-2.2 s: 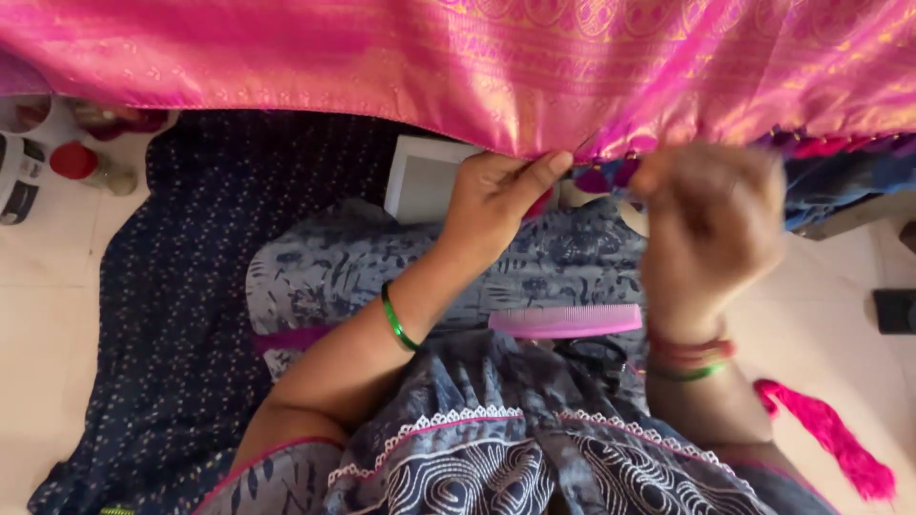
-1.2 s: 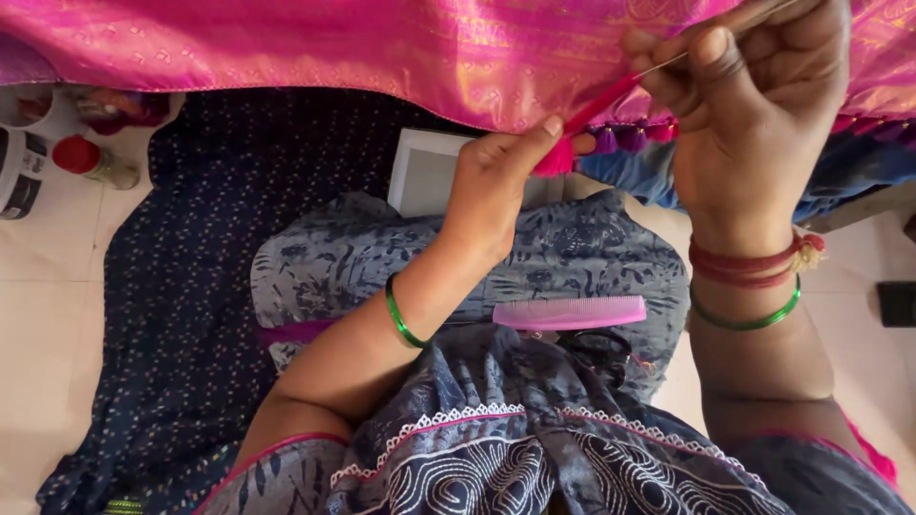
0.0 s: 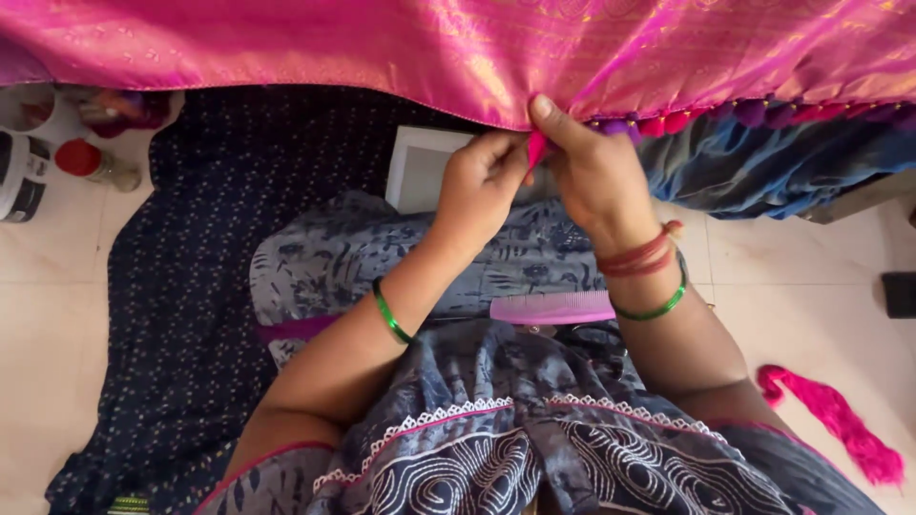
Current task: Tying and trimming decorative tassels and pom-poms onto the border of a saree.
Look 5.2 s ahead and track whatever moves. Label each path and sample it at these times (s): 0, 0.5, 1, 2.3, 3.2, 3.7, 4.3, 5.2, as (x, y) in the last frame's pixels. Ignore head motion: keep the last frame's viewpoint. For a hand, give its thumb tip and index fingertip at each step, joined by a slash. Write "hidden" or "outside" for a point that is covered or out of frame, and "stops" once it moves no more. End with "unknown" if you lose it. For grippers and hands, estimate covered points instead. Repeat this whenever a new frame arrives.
pink plastic comb: (555, 308) (555, 308) (555, 308) (555, 308) (534, 321) (625, 155) (628, 178) (593, 210)
black-handled scissors: (577, 330) (577, 330) (593, 344) (735, 174) (556, 353) stops
pink and gold saree: (487, 50) (485, 68) (473, 75) (466, 72) (463, 71) (480, 60) (477, 52) (456, 53)
pink thread tassel: (535, 147) (536, 159) (522, 151) hidden (516, 152) (519, 150) (524, 148) (514, 150)
left hand: (530, 143)/(536, 143) (547, 113)/(555, 113) (560, 108)/(560, 121) (563, 129)/(560, 119) (532, 119)/(530, 104) (541, 118)/(542, 130) (538, 115)/(541, 128) (534, 114)/(533, 114)
right hand: (558, 100)/(540, 98) (562, 248)/(556, 240) (643, 381)/(629, 353) (876, 236)/(857, 211) (575, 320)/(561, 308) (645, 158)/(614, 138) (628, 185)/(607, 154) (606, 219)/(578, 202)

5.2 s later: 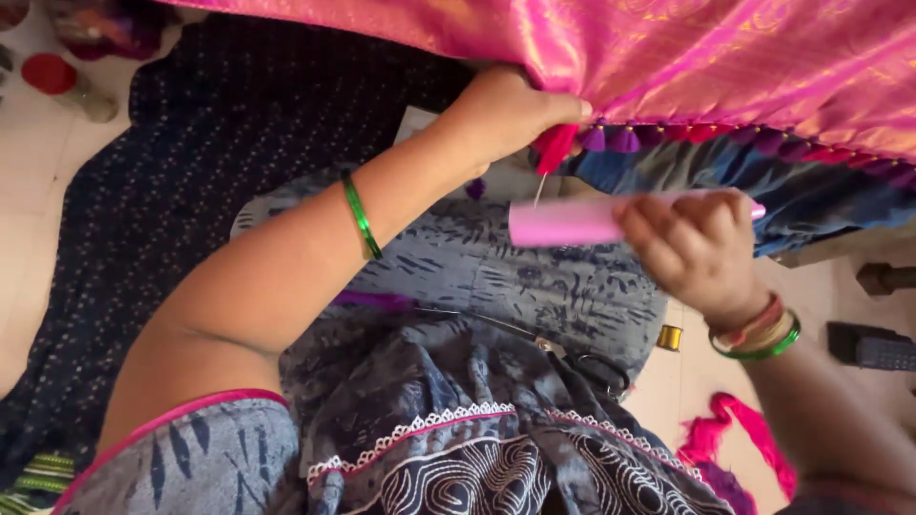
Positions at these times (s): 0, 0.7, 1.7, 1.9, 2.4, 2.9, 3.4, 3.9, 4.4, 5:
pink plastic comb: (630, 219) (527, 306) stops
pink and gold saree: (515, 34) (550, 13) (555, 23) (548, 24) (551, 24) (540, 11) (556, 32) (575, 54) (563, 52) (555, 55)
pink thread tassel: (555, 146) (582, 157) (595, 175) (598, 173) (605, 173) (605, 168) (608, 166) (611, 166) (604, 164) (596, 169)
strand of gold thread: hidden hidden hidden hidden hidden hidden (615, 227) (661, 219) (587, 208) (609, 204)
left hand: (585, 112)/(580, 112) (582, 179)/(565, 162) (609, 148)/(612, 155) (605, 144)/(613, 153) (626, 152)/(620, 159) (621, 149)/(610, 155) (607, 139)/(614, 148) (608, 138)/(612, 152) (606, 137)/(594, 161) (619, 148)/(603, 166)
right hand: (635, 230)/(613, 209) (618, 119)/(607, 113) (606, 163)/(591, 170) (631, 178)/(642, 186) outside unknown

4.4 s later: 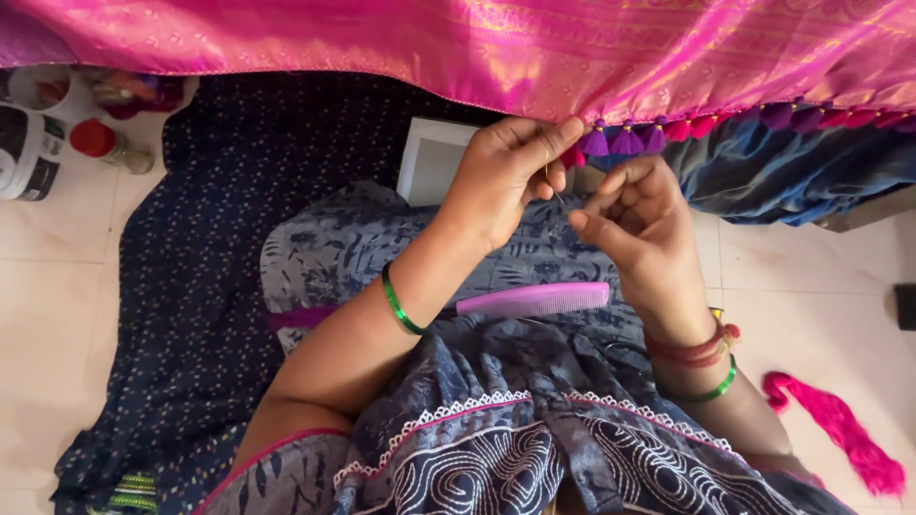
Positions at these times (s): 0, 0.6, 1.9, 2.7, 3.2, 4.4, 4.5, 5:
pink and gold saree: (512, 50) (504, 55) (442, 27) (474, 35) (460, 16) (488, 11) (485, 11) (506, 22)
pink thread tassel: (572, 154) (565, 160) hidden (553, 135) (519, 133) (536, 125) (539, 125) (555, 124)
strand of gold thread: (561, 200) (582, 194) hidden (563, 163) (538, 118) hidden hidden hidden
left hand: (568, 127)/(563, 152) (583, 136)/(572, 156) (540, 136)/(542, 113) (541, 146)/(545, 140) (540, 137)/(534, 127) (550, 130)/(552, 115) (545, 127)/(559, 108) (548, 132)/(540, 121)
right hand: (579, 217)/(608, 187) (626, 224)/(634, 177) (547, 92)/(541, 85) (599, 208)/(586, 195) (513, 99)/(496, 74) (560, 98)/(553, 86) (563, 96)/(560, 86) (570, 114)/(569, 114)

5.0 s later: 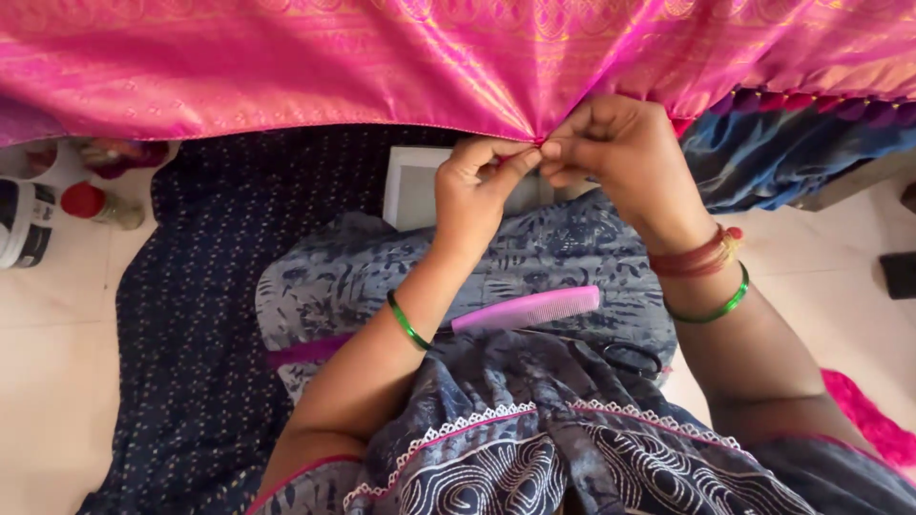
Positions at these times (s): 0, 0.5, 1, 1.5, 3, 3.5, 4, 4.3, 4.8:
pink and gold saree: (487, 60) (491, 62) (487, 62) (481, 66) (466, 69) (449, 68) stops
pink thread tassel: (540, 147) (545, 161) (535, 157) hidden (530, 154) (505, 167) stops
strand of gold thread: hidden (537, 176) (530, 143) (549, 150) (543, 153) (544, 143) (514, 146) (515, 140) (522, 145)
left hand: (534, 156)/(526, 146) (519, 137)/(519, 153) (519, 151)/(508, 148) (540, 162)/(538, 148) (542, 186)/(539, 173) (507, 152)/(532, 111) (496, 132)/(484, 135) (494, 138)/(486, 142) (528, 148)/(530, 140)
right hand: (553, 138)/(552, 138) (549, 141)/(562, 159) (547, 143)/(549, 148) (563, 162)/(559, 153) (563, 153)/(567, 153) (567, 151)/(567, 144) (568, 165)/(531, 145) (577, 161)/(540, 143) (557, 138)/(546, 130)

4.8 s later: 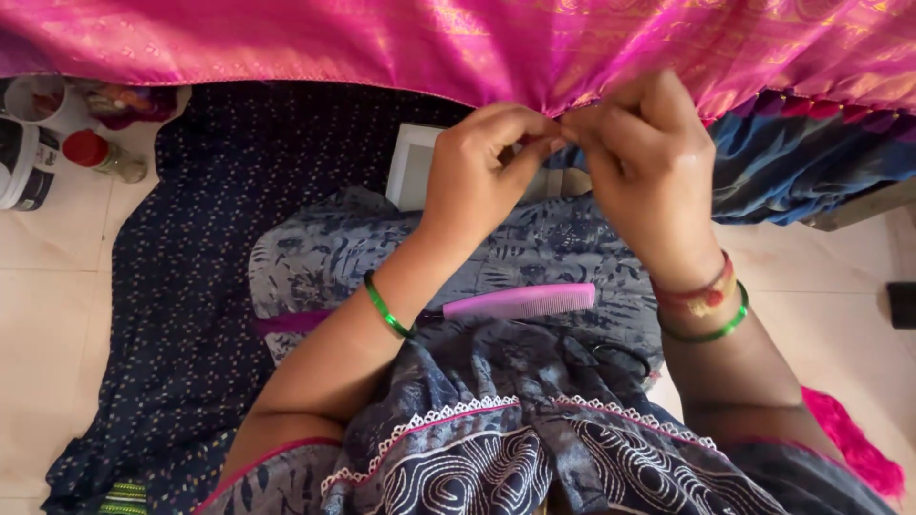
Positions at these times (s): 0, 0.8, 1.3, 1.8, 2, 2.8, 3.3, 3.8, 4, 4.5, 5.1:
black-handled scissors: (601, 351) (601, 351) hidden hidden hidden (596, 348) (623, 218) (591, 185) (600, 196) (648, 150) (600, 115)
pink and gold saree: (487, 49) (487, 49) (487, 49) (487, 49) (487, 49) (450, 57) (410, 49) (413, 37) stops
pink thread tassel: (539, 152) (539, 152) (539, 152) (539, 152) (539, 152) hidden hidden (471, 102) (480, 93) (487, 94) (502, 96)
strand of gold thread: (546, 131) (559, 142) (565, 133) (536, 140) (540, 134) (496, 74) (479, 75) (470, 103) hidden hidden hidden
left hand: (552, 136)/(556, 127) (545, 135)/(539, 138) (518, 123)/(507, 123) (510, 134)/(499, 139) (533, 162)/(532, 155) (484, 75)/(476, 85) (467, 81)/(465, 86) (455, 114)/(450, 118) (451, 102)/(447, 97) (485, 92)/(500, 88) (498, 110)/(513, 109)
right hand: (585, 126)/(575, 117) (565, 133)/(564, 118) (599, 133)/(611, 128) (562, 154)/(570, 155) (543, 183)/(548, 183) (639, 389)/(627, 357) (631, 308)/(638, 298) (622, 253)/(633, 255) (625, 266)/(638, 261) (664, 225)/(693, 187) (630, 188)/(653, 135)

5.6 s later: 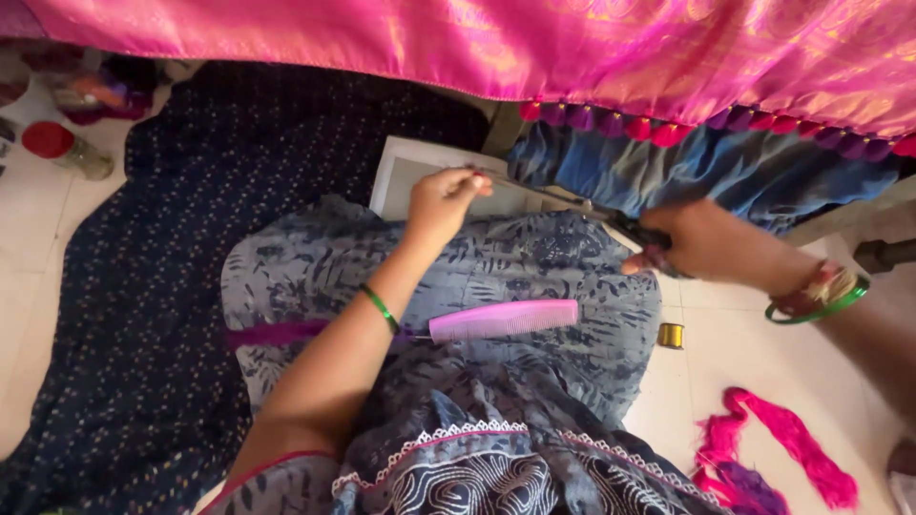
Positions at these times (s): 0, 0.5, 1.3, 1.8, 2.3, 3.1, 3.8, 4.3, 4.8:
black-handled scissors: (598, 213) (554, 317) stops
pink and gold saree: (494, 43) (494, 43) (528, 45) (530, 83) hidden hidden hidden hidden hidden
pink thread tassel: (531, 112) (531, 112) (546, 141) (556, 130) hidden hidden hidden hidden hidden
long metal needle: hidden (495, 220) (658, 261) (628, 266) (446, 257) (613, 388) (694, 452) hidden hidden
left hand: (481, 181)/(487, 180) (481, 172)/(492, 170) (533, 98)/(558, 131) (582, 130)/(597, 118) (404, 256)/(397, 257) (534, 300)/(528, 295) (558, 309)/(555, 304) (556, 309)/(552, 302) (552, 303)/(549, 298)
right hand: (636, 263)/(657, 248) (574, 282)/(567, 257) (664, 271)/(664, 272) (640, 279)/(639, 279) (464, 254)/(465, 250) (781, 339)/(773, 334) (718, 451)/(726, 463) (696, 438)/(710, 451) unknown

